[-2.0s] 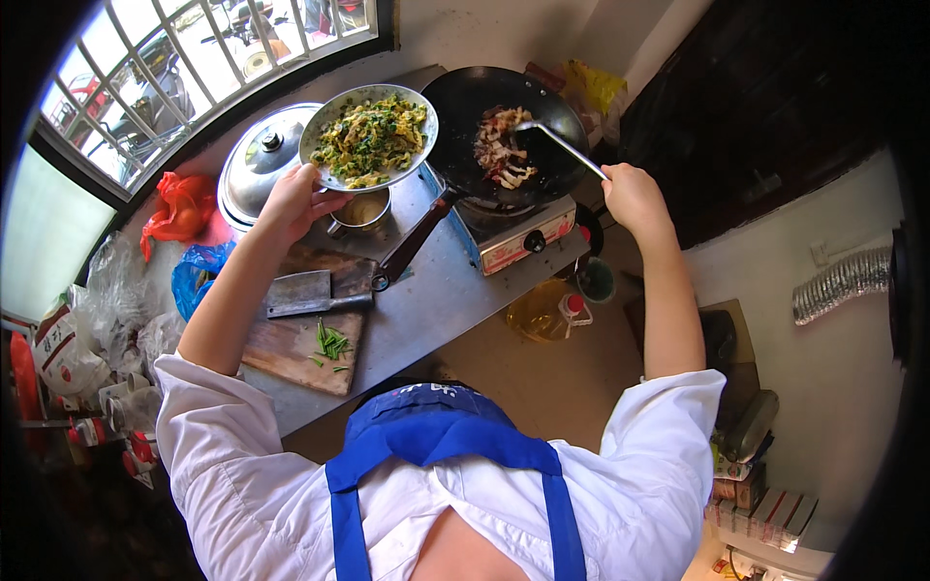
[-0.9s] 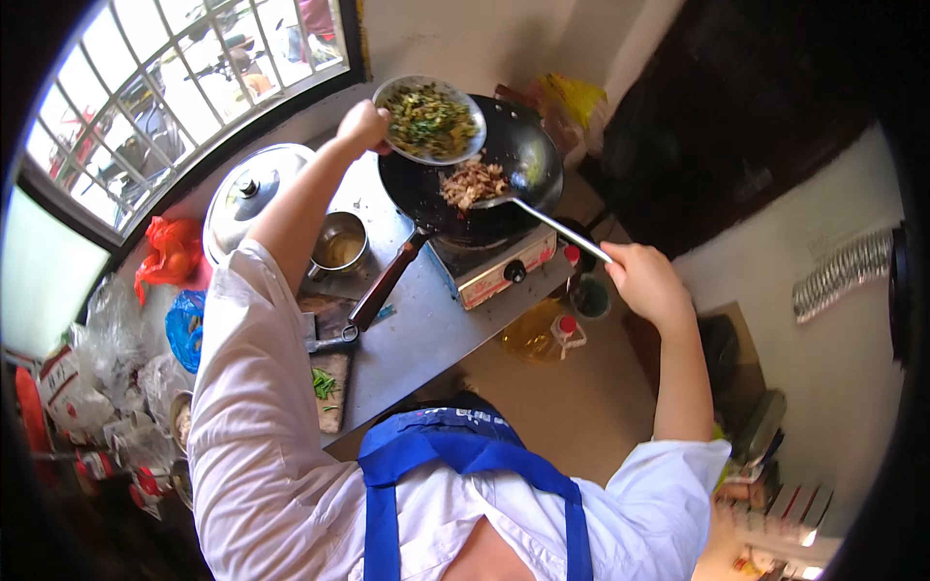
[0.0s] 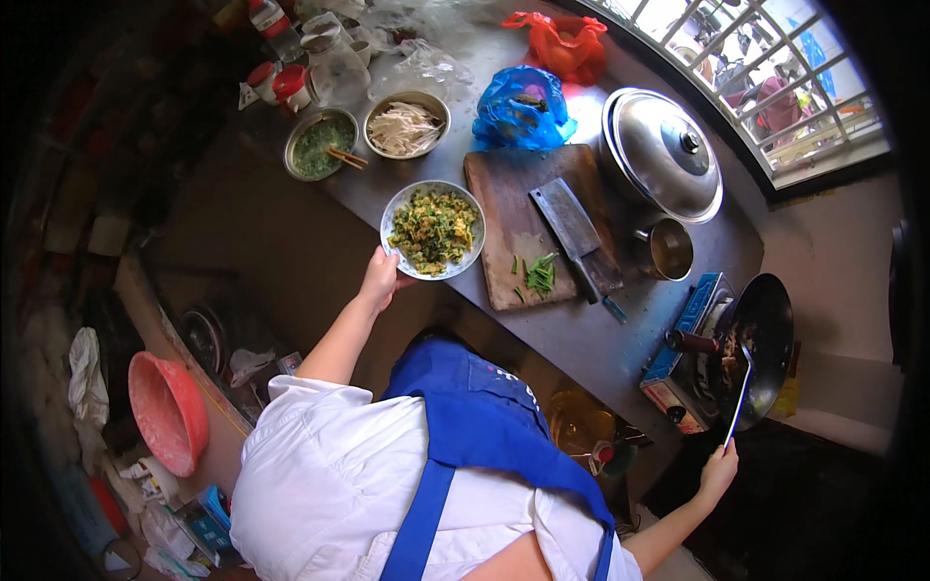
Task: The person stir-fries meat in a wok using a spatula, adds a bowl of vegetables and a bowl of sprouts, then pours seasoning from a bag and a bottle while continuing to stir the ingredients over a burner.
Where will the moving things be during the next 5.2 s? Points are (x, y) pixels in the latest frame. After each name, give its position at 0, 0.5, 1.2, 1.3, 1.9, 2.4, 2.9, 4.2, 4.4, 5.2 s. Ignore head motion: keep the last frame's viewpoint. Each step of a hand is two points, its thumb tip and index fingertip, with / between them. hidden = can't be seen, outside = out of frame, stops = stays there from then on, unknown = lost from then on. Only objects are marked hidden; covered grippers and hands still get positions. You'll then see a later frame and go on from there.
white bowl of chopped green vegetables: (433, 229) (433, 218) (438, 207) stops
long metal spatula: (741, 395) (732, 391) (732, 391) (732, 391) (738, 413) (749, 424) (748, 423) (775, 421) (776, 437) (772, 425)
stainless steel mixing bowl: (405, 125) (405, 125) (570, 175) (591, 180) (790, 301) (789, 331) (794, 333) (719, 304) (716, 294) (719, 308)
pile of white sprout-like strips: (403, 128) (403, 128) (572, 175) (595, 181) (783, 354) (779, 399) (779, 399) (778, 377) (799, 391) (796, 365)
left hand: (398, 254)/(403, 243) (398, 245)/(395, 235) (510, 138)/(516, 145) (535, 138)/(541, 144) (776, 296)/(778, 291) (788, 313)/(787, 308) (787, 300)/(784, 293) (680, 287)/(684, 303) (676, 292)/(686, 306) (675, 304)/(677, 325)
right hand: (722, 444)/(730, 437) (488, 160)/(486, 159) (616, 211)/(611, 226) (636, 222)/(629, 238) (719, 467)/(728, 455) (724, 478)/(732, 467) (799, 309)/(802, 306) (755, 477)/(759, 461) (786, 475)/(784, 462) (785, 460)/(783, 459)

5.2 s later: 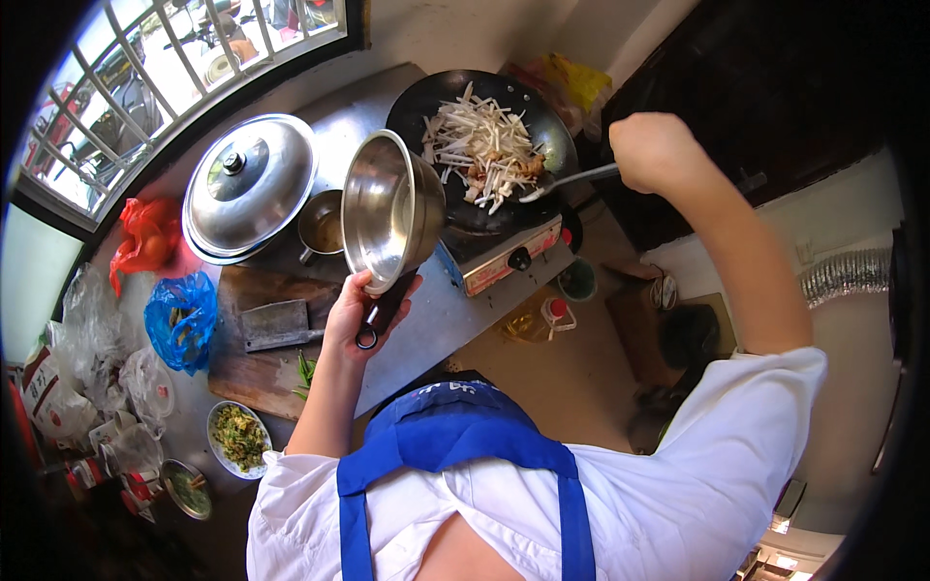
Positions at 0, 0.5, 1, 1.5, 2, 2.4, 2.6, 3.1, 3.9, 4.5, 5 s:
long metal spatula: (577, 177) (599, 162) (580, 130) (519, 171) (553, 230) (608, 146) (572, 143) (570, 112) (568, 224) (608, 158) (595, 131)
stainless steel mixing bowl: (392, 211) (383, 221) (374, 222) (376, 215) (381, 212) (375, 214) stops
pile of white sprout-like strips: (480, 147) (478, 142) (475, 146) (479, 177) (464, 181) (466, 147) (473, 144) (466, 152) (437, 207) (468, 143) (468, 151)
left hand: (367, 269)/(399, 263) (359, 281)/(385, 268) (358, 281)/(376, 268) (359, 277)/(379, 266) (366, 274)/(389, 266) (361, 277)/(372, 267) stops
right hand: (643, 164)/(640, 164) (651, 157)/(653, 154) (633, 136)/(633, 135) (598, 221)/(573, 191) (622, 266)/(606, 238) (664, 140)/(663, 147) (625, 145)/(633, 154) (623, 118)/(633, 122) (662, 248)/(655, 233) (660, 152)/(677, 164) (646, 139)/(655, 142)

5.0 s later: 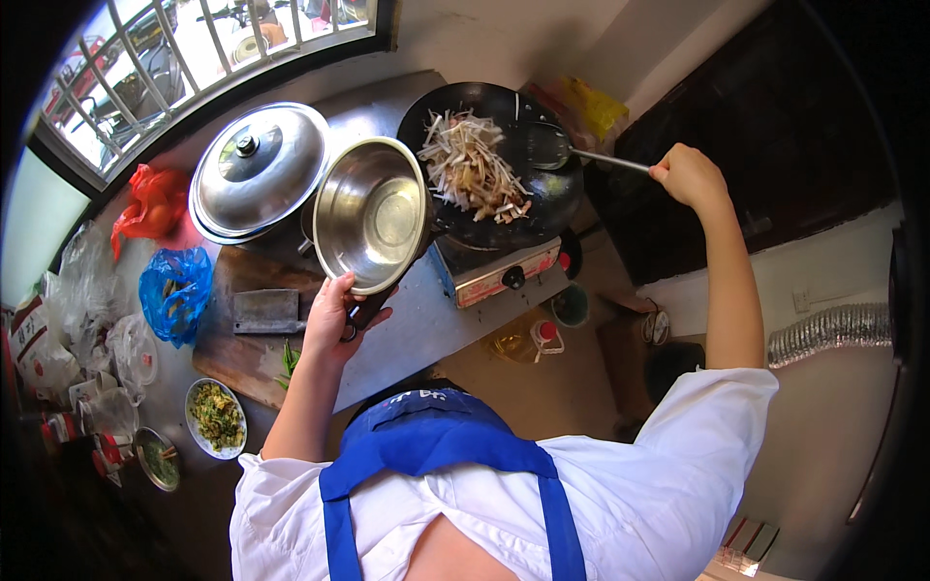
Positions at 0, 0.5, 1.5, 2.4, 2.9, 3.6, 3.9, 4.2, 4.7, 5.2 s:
long metal spatula: (599, 157) (511, 170) (604, 179) (529, 129) (576, 247) (585, 172) (575, 154) (540, 127) (546, 243) (535, 226)
pile of white sprout-like strips: (469, 164) (475, 184) (480, 164) (469, 181) (466, 192) (480, 166) (468, 162) (476, 177) (473, 194) (477, 174)
right hand: (649, 170)/(659, 174) (588, 216)/(575, 196) (656, 177)/(671, 190) (589, 145)/(599, 144) (646, 311)/(636, 275) (644, 180)/(649, 192) (637, 169)/(642, 177) (602, 144)/(604, 143) (617, 314)/(603, 275) (607, 275)/(592, 246)

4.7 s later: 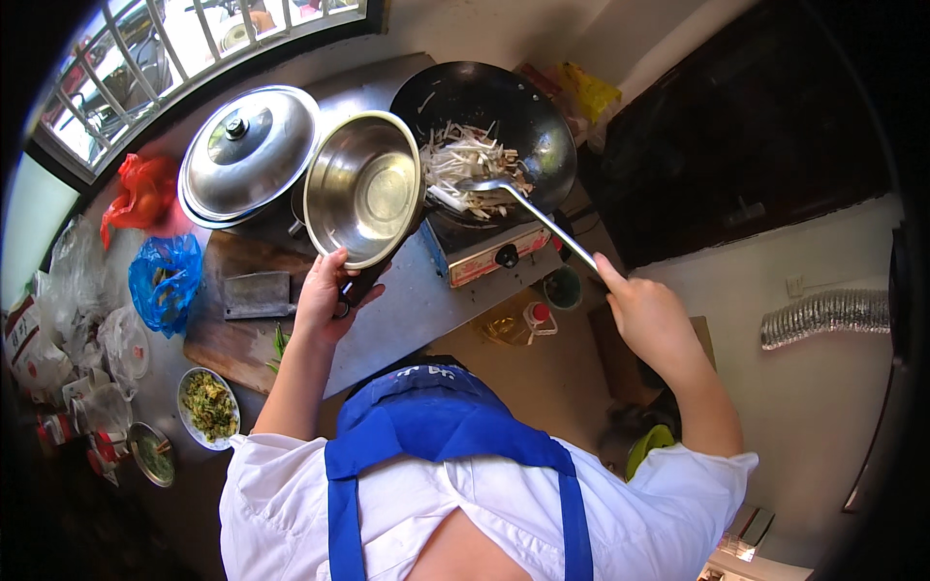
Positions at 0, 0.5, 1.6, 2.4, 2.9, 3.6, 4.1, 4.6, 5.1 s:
long metal spatula: (543, 219) (532, 202) (521, 167) (568, 195) (532, 149) (584, 182) (519, 146) (558, 150) (593, 152)
stainless steel mixing bowl: (363, 189) (357, 192) (368, 187) (367, 190) (357, 192) (361, 194) (349, 211) (254, 321) (167, 380)
pile of white sprout-like strips: (469, 170) (473, 149) (486, 145) (479, 145) (473, 143) (476, 153) (475, 159) (469, 151) (486, 145)
left hand: (341, 247)/(357, 246) (346, 247)/(357, 244) (344, 242)/(362, 241) (346, 246)/(357, 246) (340, 249)/(354, 246) (337, 246)/(356, 240) (319, 254)/(339, 249) (273, 348)/(278, 341) (200, 387)/(204, 385)
right hand: (615, 291)/(601, 251) (605, 252)/(590, 222) (579, 233)/(569, 207) (648, 213)/(635, 194) (608, 175)/(595, 155) (655, 217)/(640, 193) (583, 208)/(577, 178) (612, 187)/(617, 179) (649, 158)/(657, 161)

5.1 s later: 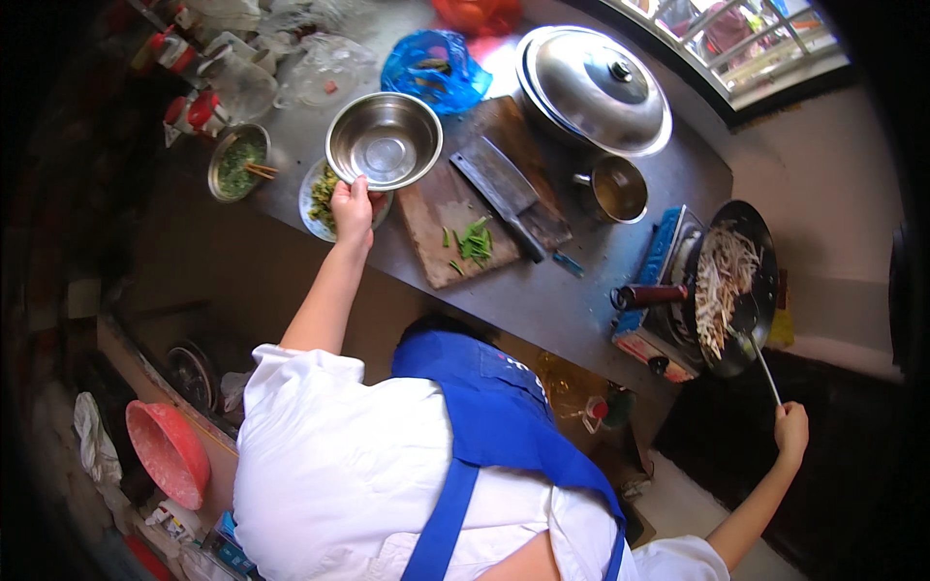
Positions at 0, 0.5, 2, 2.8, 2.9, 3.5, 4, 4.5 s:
long metal spatula: (764, 366) (772, 385) (755, 318) (776, 349) (778, 350) (728, 362) (748, 352) (754, 323)
stainless steel mixing bowl: (384, 141) (348, 107) stops
pile of white sprout-like strips: (722, 285) (733, 288) (739, 299) (726, 281) (724, 280) (732, 313) (742, 302) (722, 278)
left hand: (363, 175)/(367, 178) (332, 126)/(336, 134) (640, 273)/(647, 295) (636, 269)/(641, 287) (636, 269)/(641, 287) (638, 266)/(643, 288) (631, 264)/(634, 290) (629, 292)/(634, 268)
right hand: (784, 406)/(784, 412) (805, 411)/(809, 422) (784, 368)/(783, 367) (793, 395)/(795, 397) (794, 390)/(795, 393) (721, 449)/(739, 423) (767, 416)/(766, 413) (772, 369)/(768, 380)

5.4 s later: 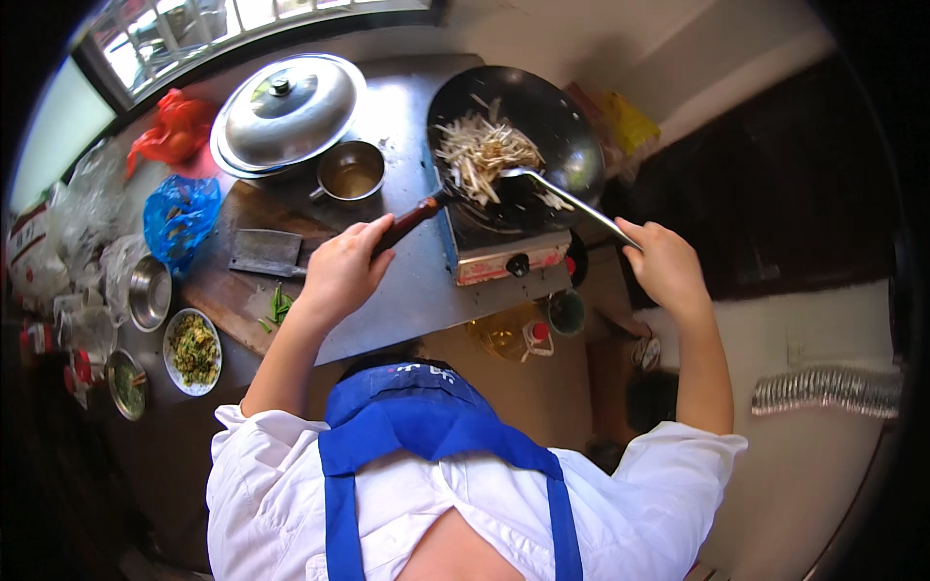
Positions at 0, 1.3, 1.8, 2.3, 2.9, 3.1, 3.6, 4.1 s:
long metal spatula: (571, 200) (562, 188) (448, 174) (466, 209) stops
black wok with wooden handle: (516, 148) (497, 139) stops
left hand: (389, 254)/(388, 219) (131, 337)/(123, 328) (87, 399)/(84, 402) (75, 407)/(75, 407) (60, 366)/(54, 362) (106, 311)/(99, 296) (134, 269)/(124, 259) (178, 364)/(168, 348)
right hand: (637, 254)/(629, 226) (558, 250)/(565, 222) (364, 192)/(357, 168) (271, 228)/(257, 210) (304, 265)/(296, 251) (300, 279)/(295, 266) (271, 293)/(270, 273) (190, 237)/(163, 186)

